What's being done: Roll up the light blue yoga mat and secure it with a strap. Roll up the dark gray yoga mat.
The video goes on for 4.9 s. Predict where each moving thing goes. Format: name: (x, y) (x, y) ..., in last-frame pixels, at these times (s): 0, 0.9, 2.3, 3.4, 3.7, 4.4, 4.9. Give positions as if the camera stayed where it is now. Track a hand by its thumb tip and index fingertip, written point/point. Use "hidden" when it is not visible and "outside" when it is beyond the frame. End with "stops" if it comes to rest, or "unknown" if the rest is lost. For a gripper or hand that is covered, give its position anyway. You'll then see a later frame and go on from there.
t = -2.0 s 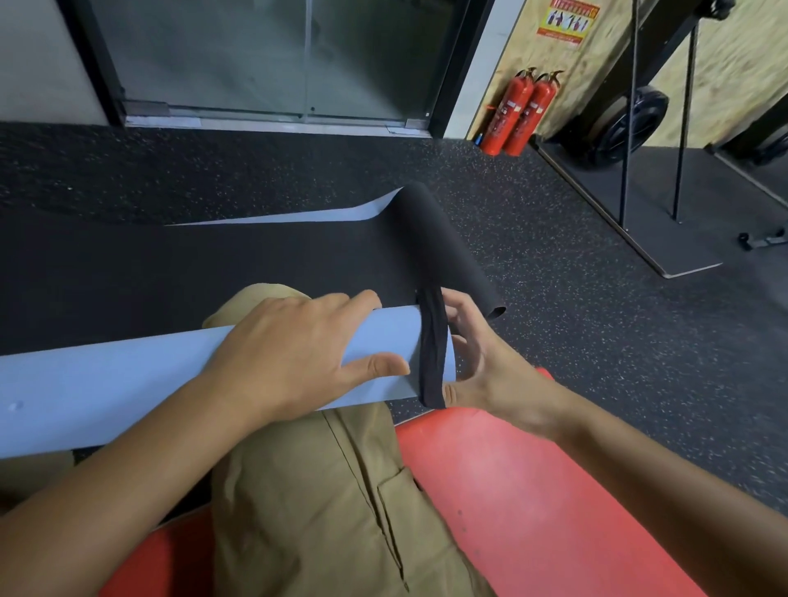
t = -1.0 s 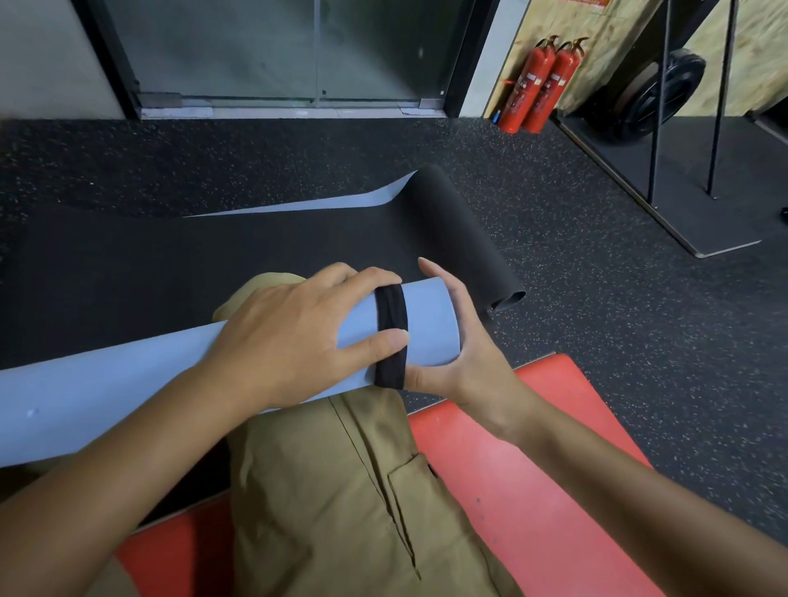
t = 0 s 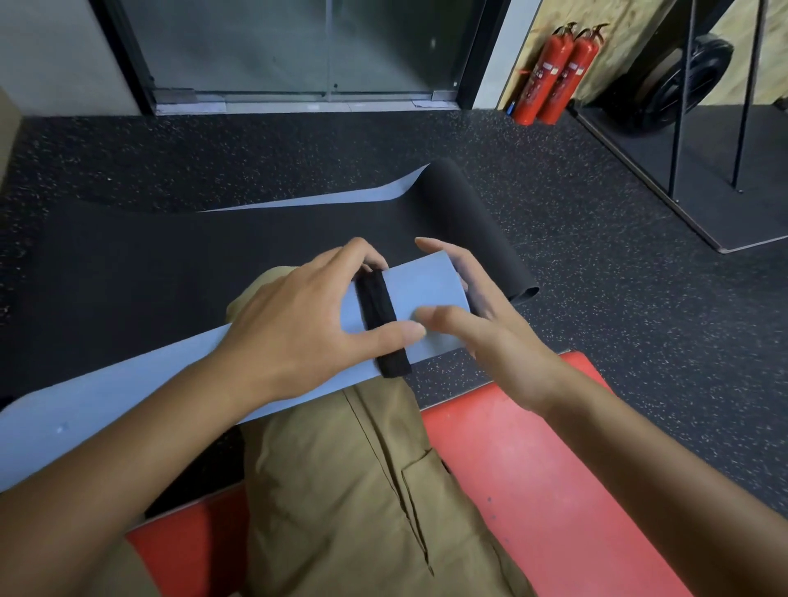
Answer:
rolled light blue yoga mat: (203, 354) (158, 311) outside outside outside outside hidden
black elastic strap: (382, 320) (286, 231) outside outside outside outside hidden
left hand: (421, 329)/(385, 278) (224, 364)/(220, 255) outside outside outside outside (104, 349)/(94, 341)
right hand: (419, 311)/(418, 243) (329, 137)/(336, 129) outside outside outside outside (208, 294)/(210, 288)

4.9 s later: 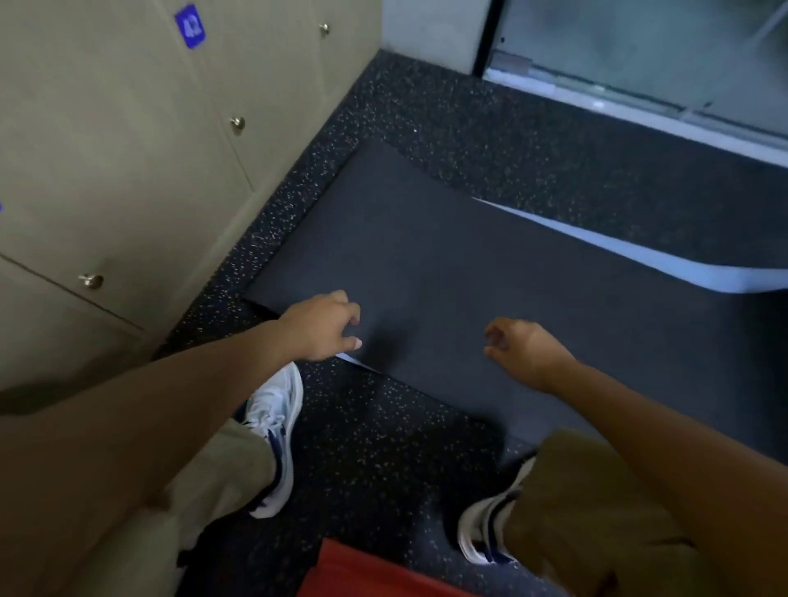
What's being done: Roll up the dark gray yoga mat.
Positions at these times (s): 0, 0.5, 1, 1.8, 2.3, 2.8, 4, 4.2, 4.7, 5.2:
dark gray yoga mat: (603, 338) (603, 338) (603, 338) (603, 338) (585, 323) (676, 324) (451, 303) (429, 300) (436, 324) (491, 327)
left hand: (360, 344)/(354, 325) (338, 385)/(341, 357) (329, 380)/(332, 353) (331, 369)/(337, 334) (365, 288)/(376, 289) (424, 267)/(430, 278) (354, 204)/(377, 223) (330, 238)/(343, 250) (333, 239)/(327, 242) (293, 207)/(288, 205)
right hand: (486, 346)/(487, 332) (480, 369)/(480, 362) (452, 361)/(454, 357) (450, 370)/(453, 367) (470, 350)/(487, 359) (590, 340)/(607, 360) (360, 145)/(381, 181) (426, 214)/(422, 227) (475, 522)/(464, 456) (590, 397)/(643, 391)

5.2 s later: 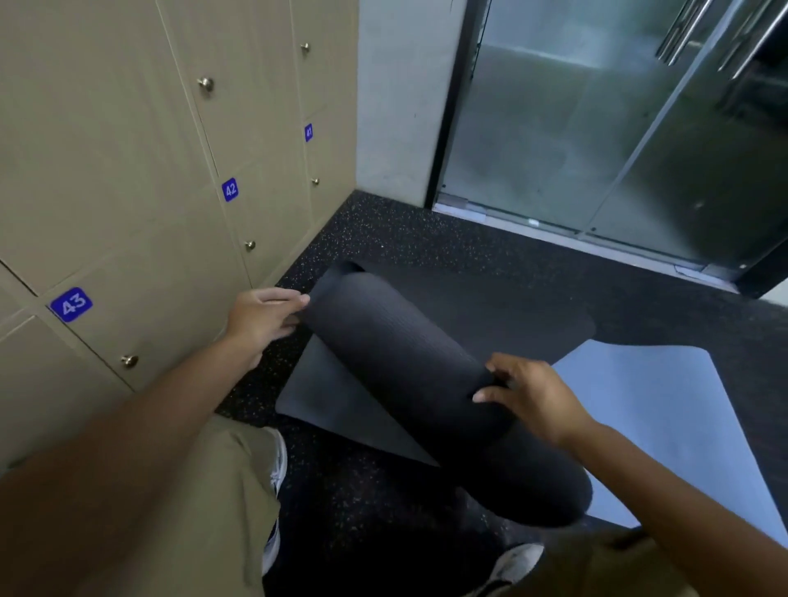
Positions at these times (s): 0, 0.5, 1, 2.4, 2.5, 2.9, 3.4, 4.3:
dark gray yoga mat: (425, 369) (433, 328) (478, 318) outside outside outside outside outside
left hand: (309, 301)/(304, 301) (399, 317)/(392, 237) (426, 251)/(367, 223) unknown
right hand: (477, 401)/(497, 391) (459, 289)/(469, 273) (618, 272)/(676, 276) unknown

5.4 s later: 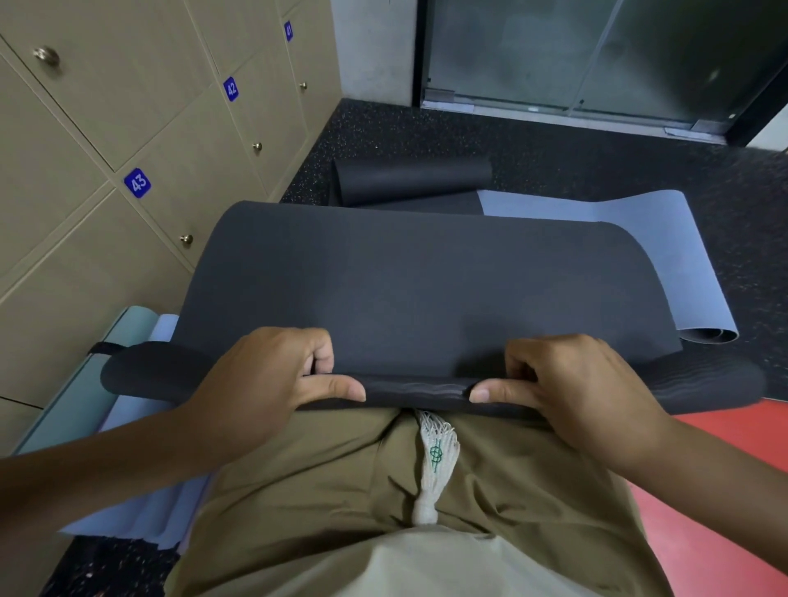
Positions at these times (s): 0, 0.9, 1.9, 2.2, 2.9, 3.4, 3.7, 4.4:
dark gray yoga mat: (425, 308) (418, 293) (423, 292) (427, 279) (425, 261) (423, 247) (419, 241) (420, 233)
left hand: (363, 399)/(326, 373) (367, 370)/(313, 363) (372, 372)/(329, 351) (376, 340)/(336, 326) (382, 333)/(349, 321) (391, 299)/(362, 289) (380, 278)/(367, 284) (383, 268)/(370, 265)
right hand: (479, 395)/(538, 388) (469, 378)/(488, 369) (468, 381)/(503, 359) (474, 353)/(493, 340) (469, 314)/(494, 310) (465, 293)/(492, 299) (455, 268)/(482, 285) (452, 286)/(478, 267)

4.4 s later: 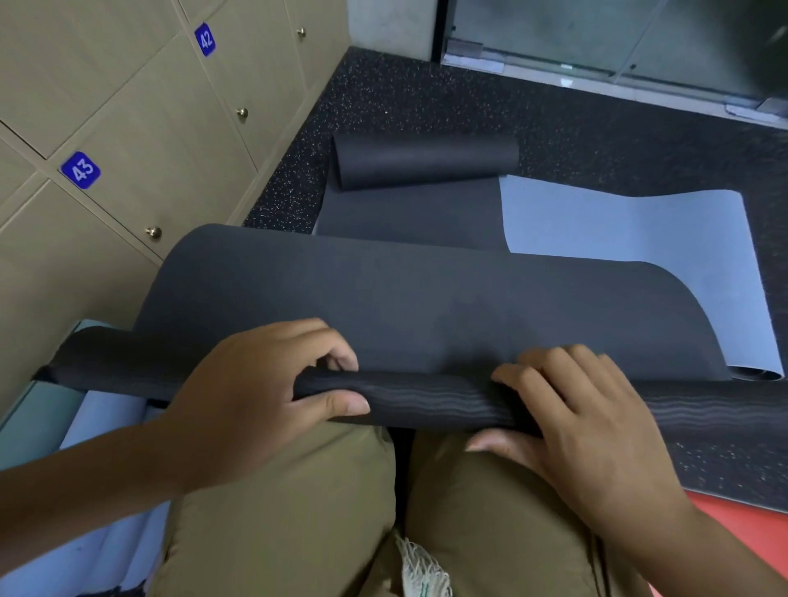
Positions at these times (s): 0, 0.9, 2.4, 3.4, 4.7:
dark gray yoga mat: (425, 332) (432, 305) (437, 282) (434, 255) (425, 222)
left hand: (364, 403)/(347, 383) (385, 350)/(374, 330) (405, 281)/(385, 279) (416, 228)/(388, 242) (398, 255)/(367, 204)
right hand: (466, 426)/(504, 375) (476, 330)/(494, 334) (488, 289)/(495, 282) (474, 255)/(484, 252) (464, 204)/(494, 233)

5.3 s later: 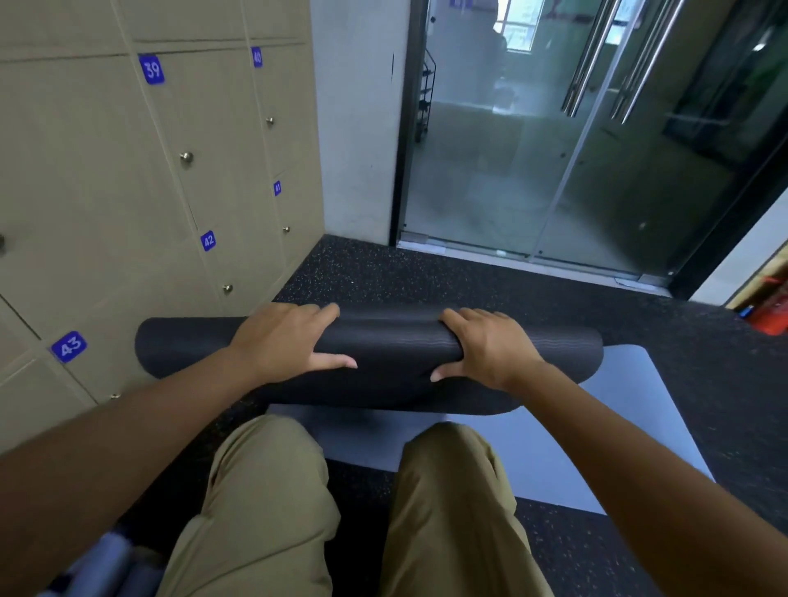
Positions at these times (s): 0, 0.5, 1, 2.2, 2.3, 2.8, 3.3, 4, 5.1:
dark gray yoga mat: (388, 357) (414, 266) (420, 456) outside outside outside outside (377, 587) (380, 513)
left hand: (355, 364)/(323, 322) (351, 239)/(299, 166) (245, 542)/(213, 372) outside outside outside outside outside/(350, 593) (339, 535)/(351, 485)
right hand: (429, 378)/(440, 323) (492, 272)/(527, 186) (562, 548)/(559, 325) outside outside outside outside outside/(447, 586) (429, 553)/(436, 499)

